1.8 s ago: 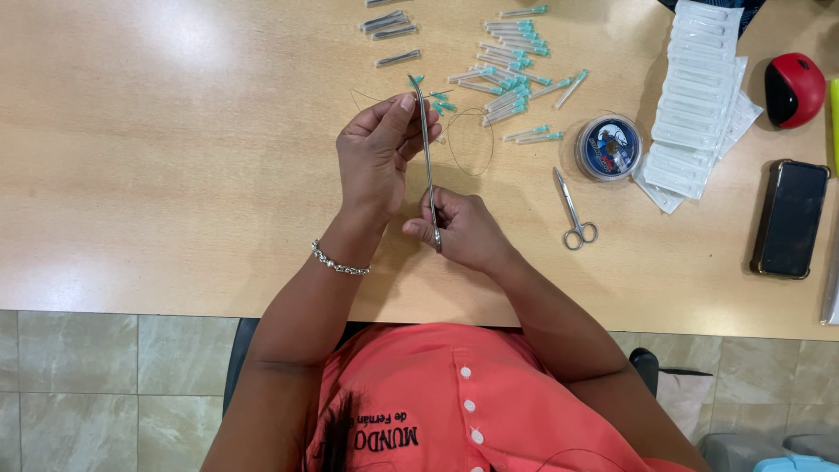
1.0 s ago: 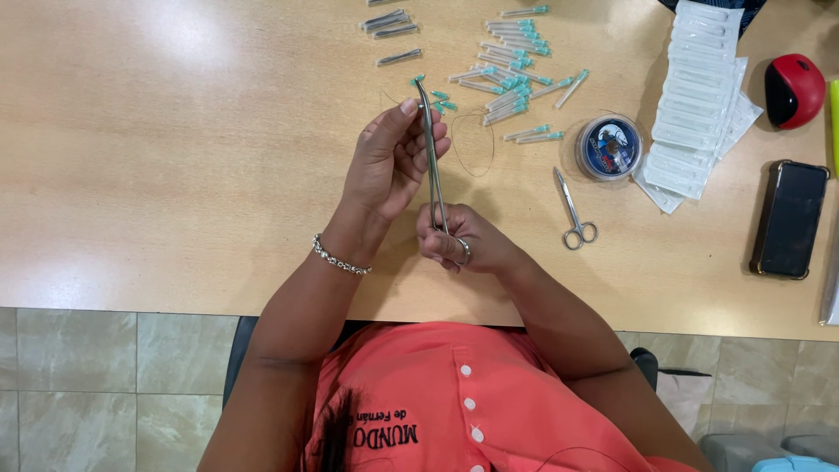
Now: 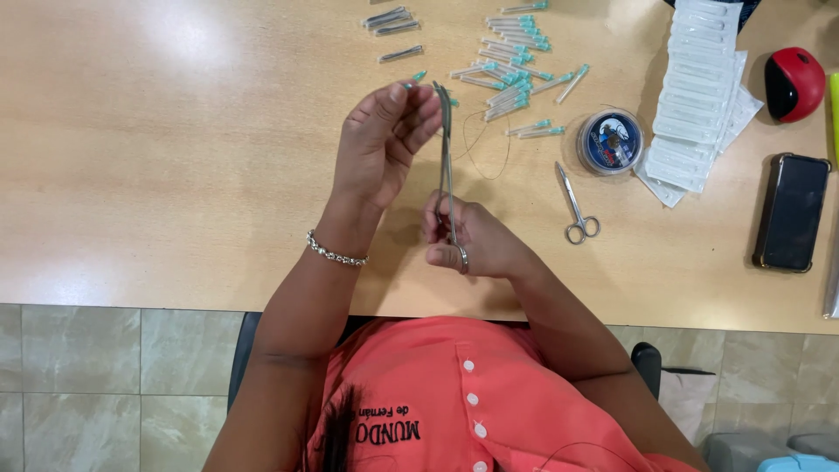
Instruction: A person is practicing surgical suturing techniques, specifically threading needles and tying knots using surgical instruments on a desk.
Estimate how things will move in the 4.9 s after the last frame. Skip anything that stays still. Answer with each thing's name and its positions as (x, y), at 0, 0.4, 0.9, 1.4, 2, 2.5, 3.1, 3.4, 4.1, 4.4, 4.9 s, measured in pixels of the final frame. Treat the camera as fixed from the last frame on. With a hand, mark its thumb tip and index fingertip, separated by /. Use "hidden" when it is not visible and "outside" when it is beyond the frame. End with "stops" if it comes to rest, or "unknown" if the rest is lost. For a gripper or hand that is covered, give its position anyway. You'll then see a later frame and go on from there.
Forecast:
long steel forceps: (447, 173) (445, 218) (441, 223) stops
thin dark suture thread: (485, 149) (476, 148) (473, 150) (486, 153) (474, 145) (557, 176) (656, 214) (628, 206) (629, 200) (526, 123) (621, 196)
green needle hub: (408, 87) (367, 61) (405, 83) (477, 150) (449, 131) (128, 44) (405, 101) (390, 100) stops
left hand: (399, 89)/(414, 89) (353, 68)/(367, 65) (392, 88)/(404, 91) (466, 146)/(474, 154) (437, 125)/(440, 133) (139, 54)/(152, 41) (442, 97)/(428, 76) (489, 136)/(489, 133) (480, 147)/(473, 150) (485, 145)/(483, 142) (492, 171)/(492, 164)
right hand: (422, 255)/(435, 232) (470, 259)/(482, 219) (483, 265)/(478, 216) (482, 169)/(493, 150) (635, 131)/(633, 142) (831, 183)/(819, 173) (565, 108)/(567, 108) (502, 140)/(509, 143) (496, 142)/(499, 140) (508, 153)/(496, 149) (514, 139)/(497, 139)

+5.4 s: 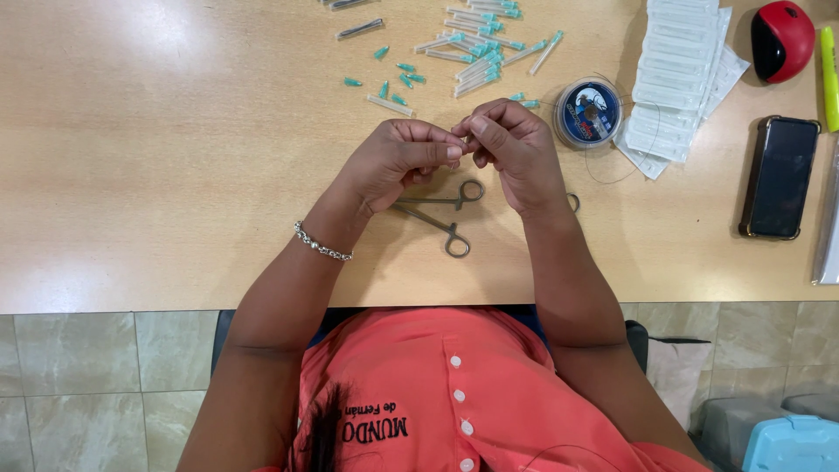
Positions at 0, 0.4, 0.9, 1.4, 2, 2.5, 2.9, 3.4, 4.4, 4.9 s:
long steel forceps: (421, 211) (421, 211) (421, 211) (421, 211) (421, 211) (425, 221) (438, 229) (454, 228) (473, 188) (474, 187)
thin dark suture thread: (596, 173) (597, 173) (601, 174) (601, 174) (503, 99) (493, 137) (487, 140) (480, 139) (515, 128) (515, 128)
left hand: (458, 154)/(461, 146) (457, 152)/(460, 144) (458, 152)/(460, 144) (458, 154)/(459, 145) (445, 141)/(447, 133) (436, 128)/(439, 121) (433, 125)/(437, 116) (431, 121)/(434, 111) (462, 154)/(459, 147) (463, 156)/(461, 146)
right hand: (475, 120)/(470, 124) (467, 129)/(467, 131) (473, 122)/(472, 125) (476, 118)/(474, 122) (471, 147)/(459, 128) (463, 254)/(457, 205) (491, 263)/(486, 229) (456, 303)/(473, 257) (517, 267)/(443, 247) (525, 263)/(450, 254)

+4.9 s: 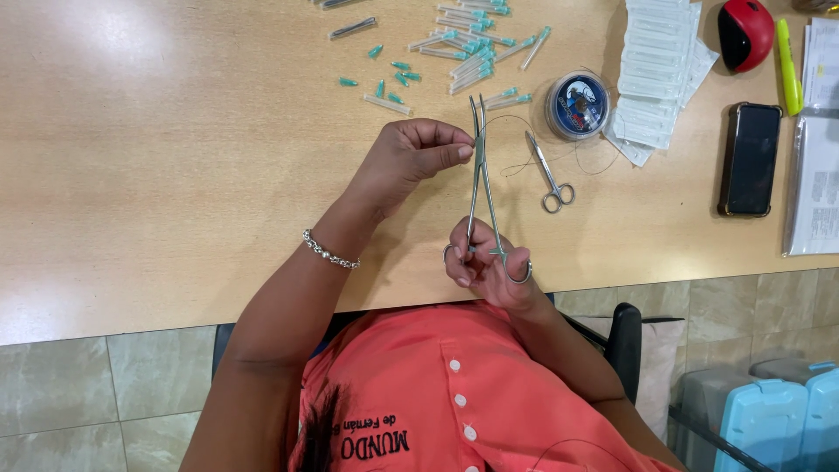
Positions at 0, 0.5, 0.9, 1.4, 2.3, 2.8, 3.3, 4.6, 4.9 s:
thin dark suture thread: (522, 125) (523, 127) (521, 131) (522, 124) (506, 149) (506, 181) stops
right hand: (538, 255)/(459, 252) (537, 255)/(462, 256) (538, 257)/(461, 257) (503, 253)/(464, 253) (532, 244)/(452, 252) (551, 245)/(459, 256) (538, 238)/(465, 258) (529, 239)/(471, 260) (518, 244)/(471, 258)

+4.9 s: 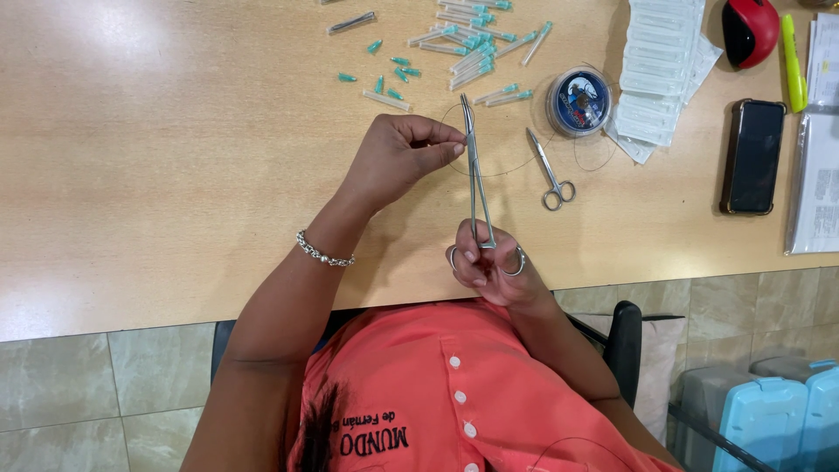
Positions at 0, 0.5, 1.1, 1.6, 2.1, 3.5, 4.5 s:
long steel forceps: (476, 181) (481, 190) (442, 205) (436, 210) stops
thin dark suture thread: (502, 172) (503, 141) (487, 110) (445, 110) (453, 126) (451, 125) (441, 150)
left hand: (461, 150)/(464, 140) (443, 131)/(446, 121) (433, 118)/(435, 105) (439, 126)/(439, 109) (446, 136)/(447, 125) (441, 138)/(446, 119) (432, 137)/(441, 111)
right hand: (519, 240)/(471, 255) (467, 258)/(479, 240) (484, 245)/(485, 200) (448, 140)/(447, 114) (454, 114)/(456, 111) (455, 114)/(450, 116) (453, 112)/(451, 116)

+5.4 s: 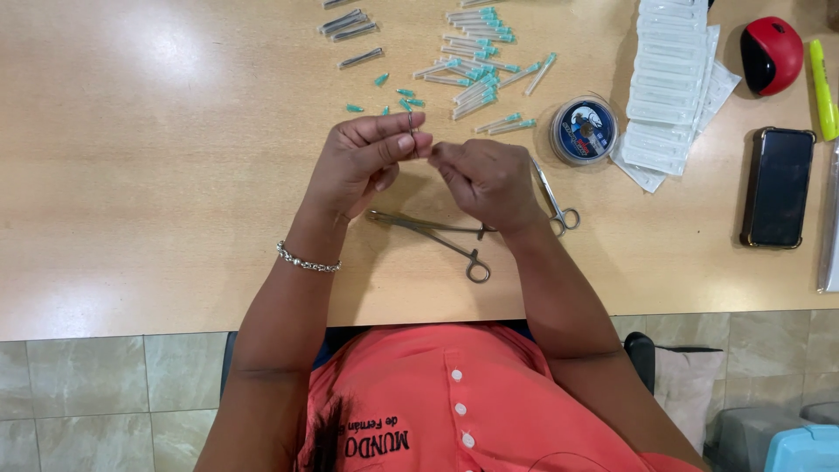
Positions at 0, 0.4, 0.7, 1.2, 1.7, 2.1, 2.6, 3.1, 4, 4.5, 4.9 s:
thin dark suture thread: (413, 136) (440, 152) (433, 150) (428, 136) (445, 157) (413, 120) (434, 142) (435, 147) (436, 159) (429, 143) (431, 143)
left hand: (415, 145)/(423, 120) (435, 166)/(445, 149) (428, 166)/(438, 144) (425, 143)/(430, 116) (438, 172)/(450, 158) (415, 134)/(418, 109) (432, 157)/(442, 136) (436, 163)/(443, 147) (435, 179)/(442, 162) (429, 160)/(435, 143) (432, 159)/(437, 142)
right hand: (435, 151)/(434, 154) (449, 141)/(447, 144) (445, 141)/(442, 145) (430, 157)/(433, 159) (449, 137)/(447, 141) (430, 153)/(430, 155) (438, 147)/(440, 151) (441, 144)/(444, 147) (449, 144)/(450, 148) stops

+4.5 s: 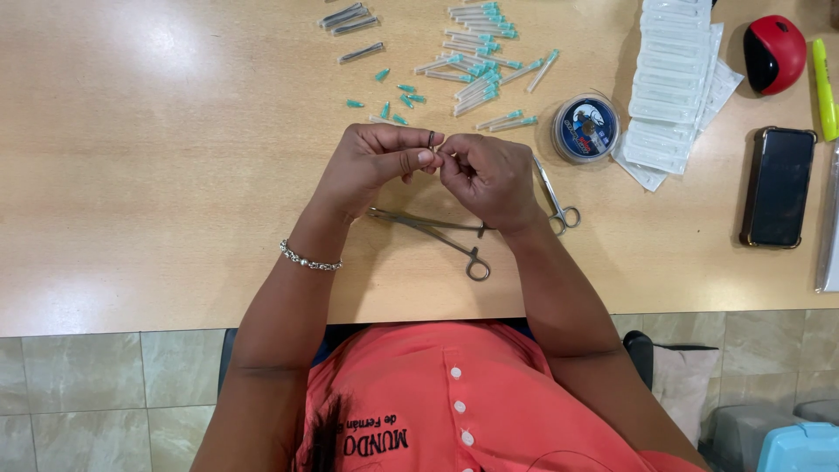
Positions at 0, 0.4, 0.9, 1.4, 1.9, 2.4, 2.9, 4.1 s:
thin dark suture thread: (431, 140) (434, 140) (435, 136) (436, 136) (431, 134) (443, 157) (439, 161) (434, 178)
left hand: (432, 157)/(437, 140) (434, 157)/(440, 139) (433, 149)/(439, 132) (435, 149)/(442, 135) (433, 146)/(437, 134) (445, 170)/(447, 156) (443, 179)/(441, 154) (431, 187)/(443, 137)
right hand: (445, 149)/(447, 153) (448, 145)/(451, 150) (447, 144)/(447, 149) (450, 143)/(450, 149) (442, 148)/(444, 152) (446, 154)/(441, 139) (442, 166)/(448, 147) (436, 169)/(435, 170)

